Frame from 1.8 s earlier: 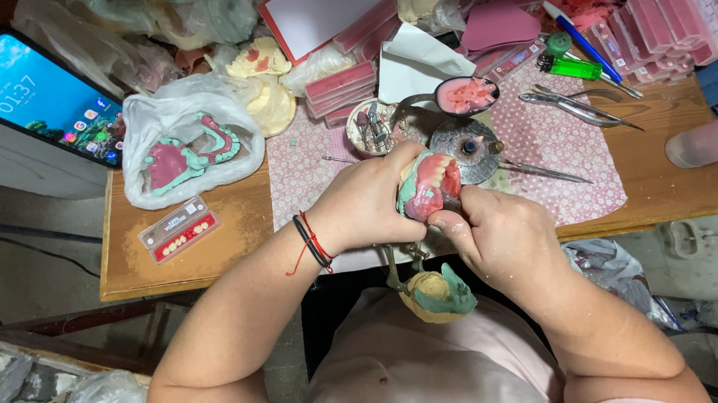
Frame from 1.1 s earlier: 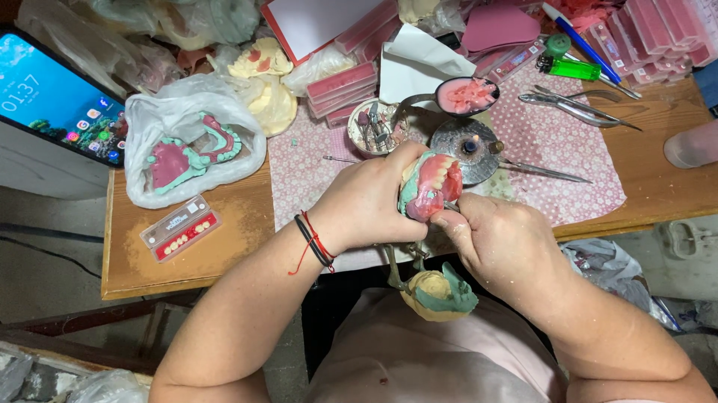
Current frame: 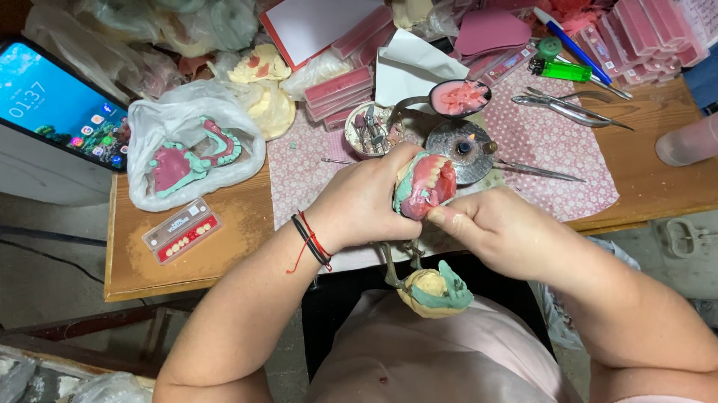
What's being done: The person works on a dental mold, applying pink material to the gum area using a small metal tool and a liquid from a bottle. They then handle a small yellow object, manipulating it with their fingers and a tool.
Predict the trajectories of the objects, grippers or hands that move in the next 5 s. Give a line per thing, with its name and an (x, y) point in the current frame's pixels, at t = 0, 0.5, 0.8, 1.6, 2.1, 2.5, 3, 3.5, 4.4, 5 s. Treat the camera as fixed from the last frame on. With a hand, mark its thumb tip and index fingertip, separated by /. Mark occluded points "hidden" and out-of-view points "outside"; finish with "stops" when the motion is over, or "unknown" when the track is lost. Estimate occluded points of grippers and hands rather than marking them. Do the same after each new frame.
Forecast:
dental articulator with wax denture and casts: (424, 218) (423, 221) (413, 224) (412, 226) (412, 202) (394, 205) (395, 238) (401, 232) (356, 205) (344, 190)
flat metal wax knife: (581, 218) (670, 228) (710, 232) (695, 196) (591, 131) (566, 175) stops
left hand: (415, 224)/(423, 158) (413, 227)/(420, 147) (411, 227)/(415, 160) (403, 226)/(407, 157) (410, 190)/(396, 111) (386, 201)/(389, 123) (369, 204)/(393, 184) (381, 208)/(394, 192) (362, 208)/(346, 147) (342, 197)/(308, 129)
right hand: (431, 213)/(471, 243) (568, 213)/(587, 243) (701, 245)/(714, 278) (683, 216)/(690, 199) (587, 150)/(571, 168) (410, 302)/(444, 175) (414, 300)/(397, 170) (418, 291)/(392, 180) (354, 266)/(385, 145) (372, 267)/(398, 146)

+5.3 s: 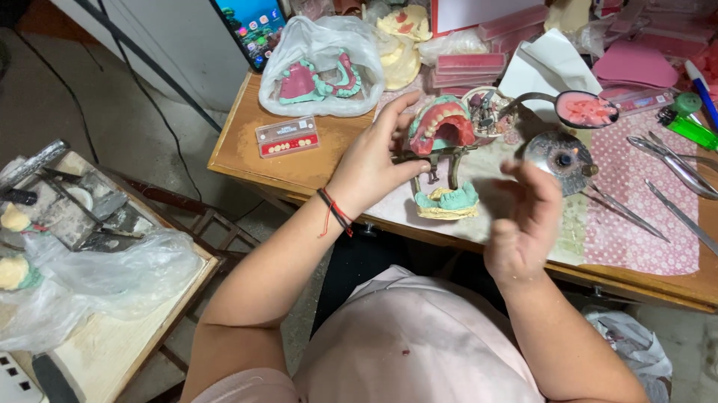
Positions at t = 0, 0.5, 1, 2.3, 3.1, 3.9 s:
left hand: (427, 170)/(416, 97) (324, 246)/(329, 252) (275, 144)/(274, 142) (288, 156)/(284, 146) (303, 154)/(297, 148) (243, 365)/(246, 356)
right hand: (498, 231)/(524, 165) (418, 270)/(395, 266) (287, 210)/(288, 144) (295, 215)/(305, 142) (300, 212)/(320, 141) (269, 335)/(257, 342)

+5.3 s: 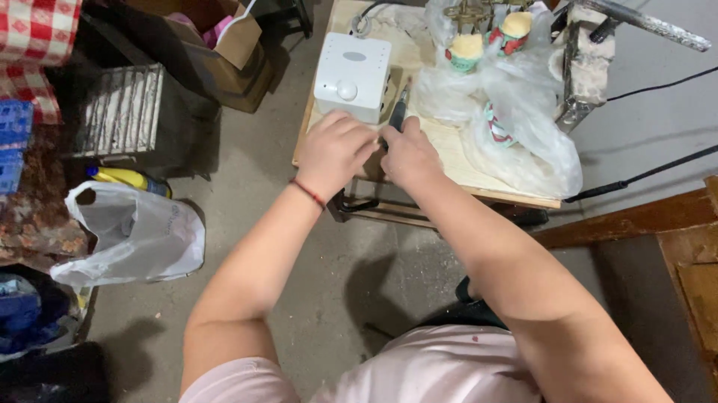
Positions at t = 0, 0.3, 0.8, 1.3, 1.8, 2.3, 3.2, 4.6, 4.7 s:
small yellowish denture tooth: hidden hidden hidden (462, 255) (476, 269) (471, 277) (469, 276) (468, 266) (468, 266)
black rotary grinding handpiece: (397, 114) (423, 130) (512, 206) (504, 257) (515, 267) (509, 269) (512, 274) (496, 275) (495, 275)
left hand: (375, 140)/(374, 138) (397, 111)/(388, 118) (389, 117)/(386, 120) (468, 262)/(467, 250) (484, 273)/(483, 266) (484, 278)/(472, 275) (482, 281)/(471, 271) (477, 275)/(464, 267) (476, 270)/(466, 266)
right hand: (391, 157)/(387, 138) (417, 148)/(433, 131) (522, 185)/(494, 200) (472, 253)/(466, 255) (476, 270)/(475, 270) (471, 275)/(471, 278) (472, 280)/(474, 277) (461, 274)/(483, 279) (462, 273)/(484, 280)

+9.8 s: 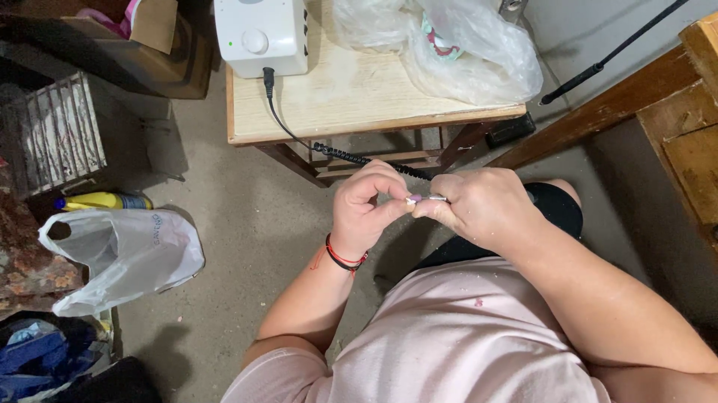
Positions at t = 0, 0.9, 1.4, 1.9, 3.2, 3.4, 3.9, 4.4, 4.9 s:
black rotary grinding handpiece: (447, 199) (470, 203) (460, 202) (457, 198) (458, 199) (458, 197) (458, 195) (467, 181) (462, 168)
left hand: (417, 200)/(405, 201) (417, 199)/(406, 200) (423, 202)/(411, 201) (425, 199)/(415, 198) (426, 199)/(416, 198) (426, 197)/(415, 198) (426, 196)/(415, 195) (422, 188)/(416, 194) (386, 123)/(379, 132)
right hand: (414, 206)/(440, 198) (418, 209)/(447, 206) (422, 207)/(448, 201) (419, 206)/(443, 200) (421, 203)/(447, 198) (423, 203)/(449, 200) (423, 203)/(451, 199) (427, 197)/(428, 197) (447, 176)/(443, 179)

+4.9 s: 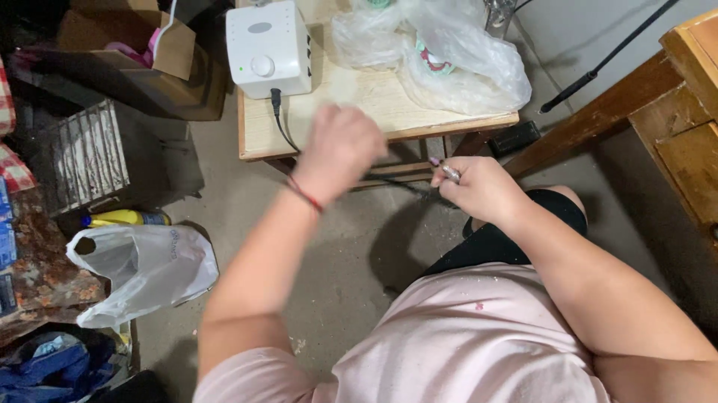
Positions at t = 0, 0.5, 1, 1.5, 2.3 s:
black rotary grinding handpiece: (452, 175) (391, 143) (357, 68) (442, 99) hidden
left hand: (382, 135)/(376, 144) (292, 98)/(308, 100) (337, 104)/(332, 100) outside outside
right hand: (444, 184)/(441, 187) (372, 112)/(371, 106) (364, 96)/(362, 93) outside outside

